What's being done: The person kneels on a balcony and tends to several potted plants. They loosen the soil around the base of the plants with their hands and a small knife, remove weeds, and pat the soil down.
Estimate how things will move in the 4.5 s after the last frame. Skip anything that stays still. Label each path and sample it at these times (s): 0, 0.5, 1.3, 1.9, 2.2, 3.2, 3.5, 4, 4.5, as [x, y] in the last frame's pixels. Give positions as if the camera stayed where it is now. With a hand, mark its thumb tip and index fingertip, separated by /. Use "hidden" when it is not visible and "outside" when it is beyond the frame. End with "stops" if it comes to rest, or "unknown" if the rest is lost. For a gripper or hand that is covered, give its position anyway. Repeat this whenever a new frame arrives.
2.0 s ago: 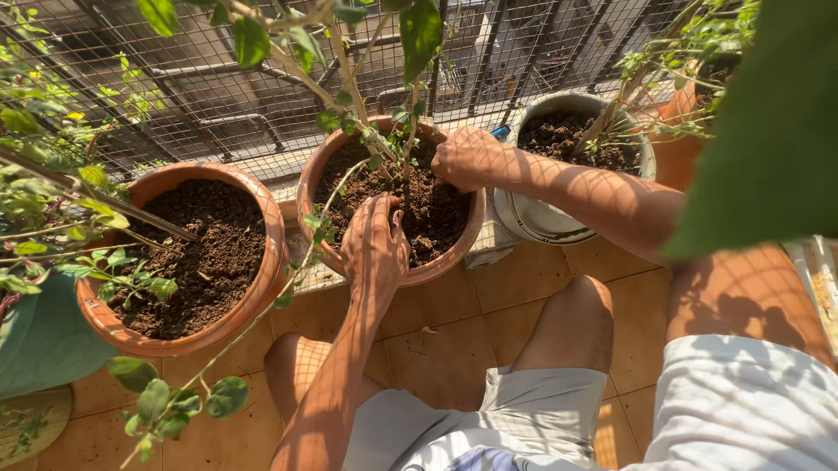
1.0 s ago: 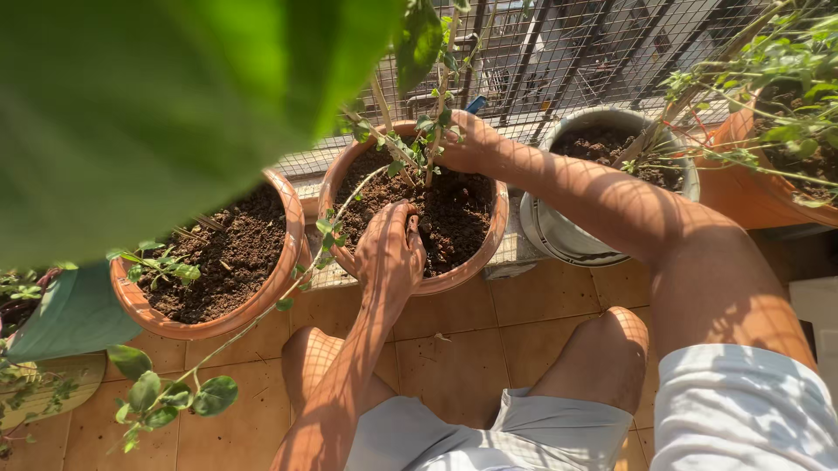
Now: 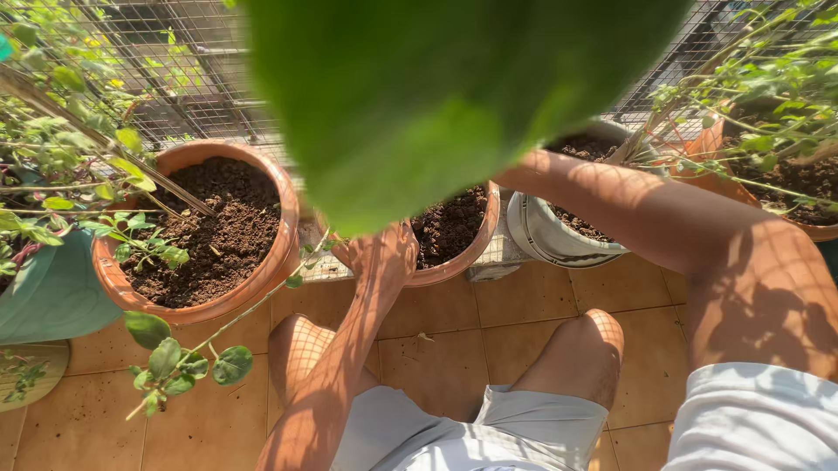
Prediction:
small knife with blue handle: [496, 130] [502, 134] [517, 173] [518, 234] [512, 243] [436, 248] [449, 240] [429, 232] [440, 213]
left hand: [406, 229]/[393, 201] [413, 232]/[394, 214] [407, 230]/[392, 203] [382, 231]/[380, 211] [370, 221]/[374, 196] [360, 195]/[364, 186] [354, 198]/[348, 183] [355, 193]/[357, 198] [347, 197]/[352, 174]
right hand: [474, 155]/[477, 150] [472, 116]/[492, 104] [483, 183]/[498, 181] [491, 242]/[492, 236] [490, 243]/[493, 239] [425, 262]/[421, 261] [438, 246]/[427, 234] [412, 251]/[400, 245] [413, 205]/[424, 208]

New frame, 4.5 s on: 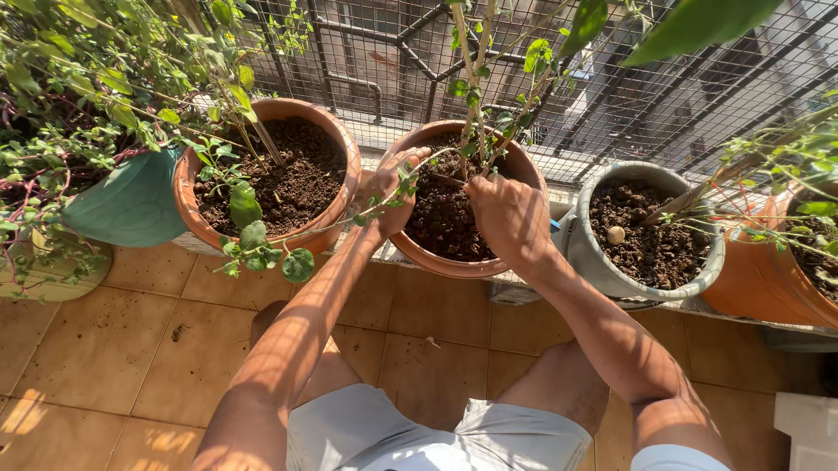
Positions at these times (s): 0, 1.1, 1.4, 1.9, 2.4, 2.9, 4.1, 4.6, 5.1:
small knife with blue handle: [492, 199] [520, 239] [531, 242] [489, 232] [467, 211] [458, 183] [471, 191] stops
left hand: [411, 165]/[420, 146] [388, 151]/[396, 150] [389, 176]/[386, 166] [370, 165]/[382, 159] [384, 184]/[384, 185] [392, 208]/[389, 208] [383, 157]/[377, 146] [418, 178]/[405, 165] [406, 197]/[389, 183]
right hand: [470, 185]/[479, 192] [496, 226]/[507, 232] [520, 236]/[525, 231] [466, 227]/[478, 232] [442, 188]/[442, 193] [450, 158]/[450, 157] [443, 179]/[463, 169] [448, 175]/[457, 166] [450, 171]/[466, 170]

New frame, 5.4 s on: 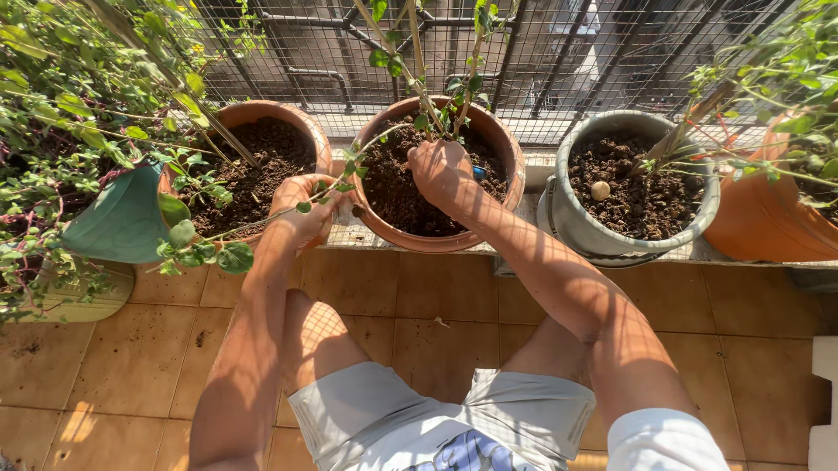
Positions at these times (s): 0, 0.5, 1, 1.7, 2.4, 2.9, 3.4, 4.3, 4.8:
small knife with blue handle: [441, 167] [441, 169] [460, 178] [471, 180] [458, 173] [456, 170] [428, 159] [421, 156] [428, 167]
left hand: [345, 198]/[343, 198] [348, 183]/[353, 179] [380, 168]/[387, 165] [338, 211]/[339, 213] [260, 303]/[244, 292] [350, 169]/[347, 148] [380, 186]/[357, 149] [377, 186]/[370, 178] [363, 177]/[359, 149]
right hand: [423, 148]/[435, 144] [411, 157]/[435, 145] [441, 178]/[429, 160] [438, 196]/[448, 175] [444, 156]/[437, 145] [436, 152]/[435, 150] [399, 148]/[400, 145] [417, 140]/[406, 133] [411, 148]/[410, 138]

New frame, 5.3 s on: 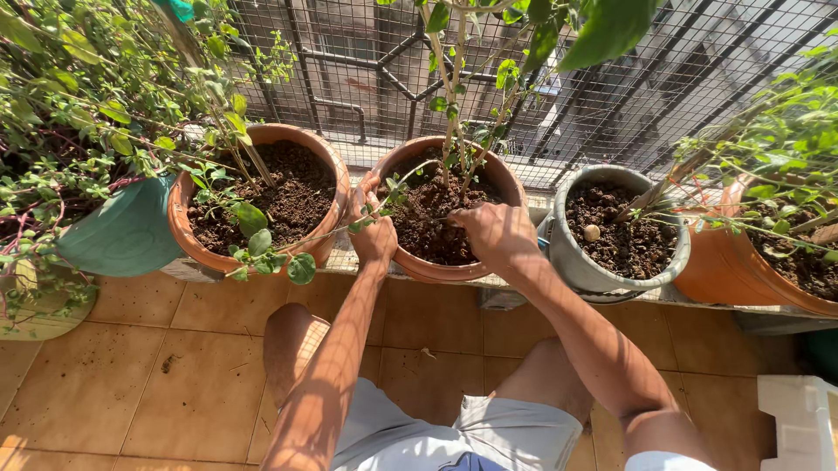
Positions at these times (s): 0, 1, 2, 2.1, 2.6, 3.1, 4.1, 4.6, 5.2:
small knife with blue handle: [492, 228] [508, 148] [496, 211] [490, 210] [545, 215] [553, 275] [447, 351] stops
left hand: [373, 204]/[372, 181] [399, 192]/[398, 179] [447, 222]/[432, 178] [449, 219]/[433, 175] [414, 205]/[426, 173] [462, 201]/[468, 182] [418, 196]/[412, 182] [415, 193]/[415, 188] [400, 203]/[409, 184]
right hand: [460, 216]/[475, 215] [490, 144]/[492, 146] [474, 202]/[482, 213] [469, 194]/[475, 198] [520, 203]/[526, 199] [560, 282]/[547, 282] [494, 216]/[495, 193] [506, 183]/[496, 176] [495, 195]/[492, 183]

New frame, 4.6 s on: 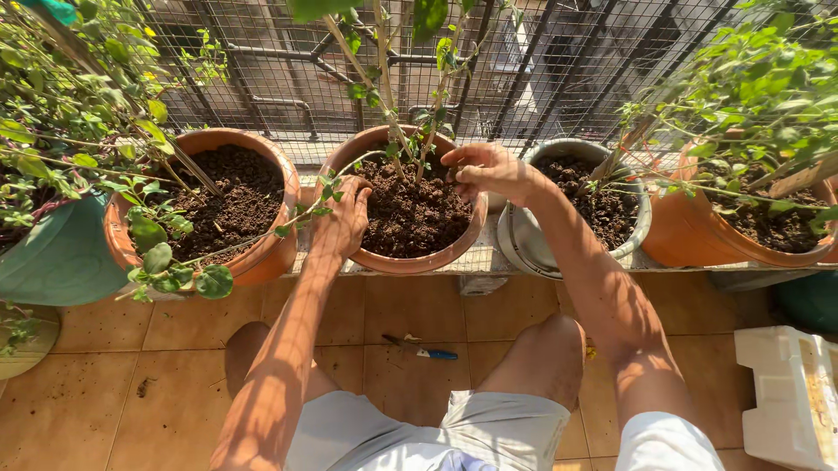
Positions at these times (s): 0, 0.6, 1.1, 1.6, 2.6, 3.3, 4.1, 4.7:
left hand: [366, 192]/[367, 187] [357, 203]/[364, 184] [368, 198]/[361, 185] [367, 200]/[362, 184] [370, 194]/[365, 185] [371, 194]/[368, 190] [369, 205]/[363, 181] [410, 246]/[394, 175]
right hand: [456, 173]/[446, 167] [449, 187]/[445, 174] [455, 185]/[457, 181] [452, 194]/[457, 190] [443, 205]/[449, 198] [426, 236]/[434, 179] [454, 164]/[443, 153] [455, 180]/[452, 149]

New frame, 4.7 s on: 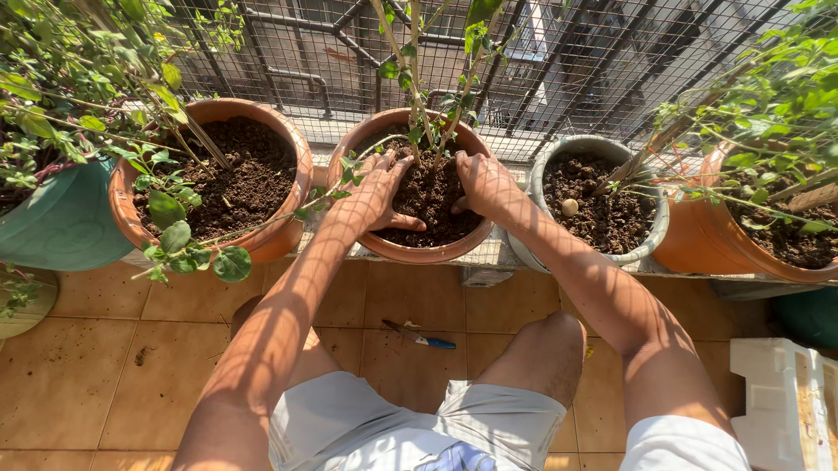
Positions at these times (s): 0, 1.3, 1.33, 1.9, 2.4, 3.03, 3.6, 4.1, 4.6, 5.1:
left hand: [419, 233]/[406, 158] [380, 130]/[383, 124] [381, 131]/[383, 124] [370, 132]/[370, 126] [379, 122]/[379, 113] [375, 139]/[377, 146] [378, 212]/[379, 206] [377, 215]/[370, 202] [409, 206]/[392, 178] [392, 148]/[377, 126]
right hand: [469, 167]/[469, 134] [447, 220]/[426, 211] [448, 215]/[426, 207] [375, 202]/[354, 168] [377, 204]/[359, 175] [415, 234]/[397, 217] [463, 168]/[432, 164] [466, 175]/[457, 163] [438, 222]/[457, 157] [463, 133]/[468, 125]

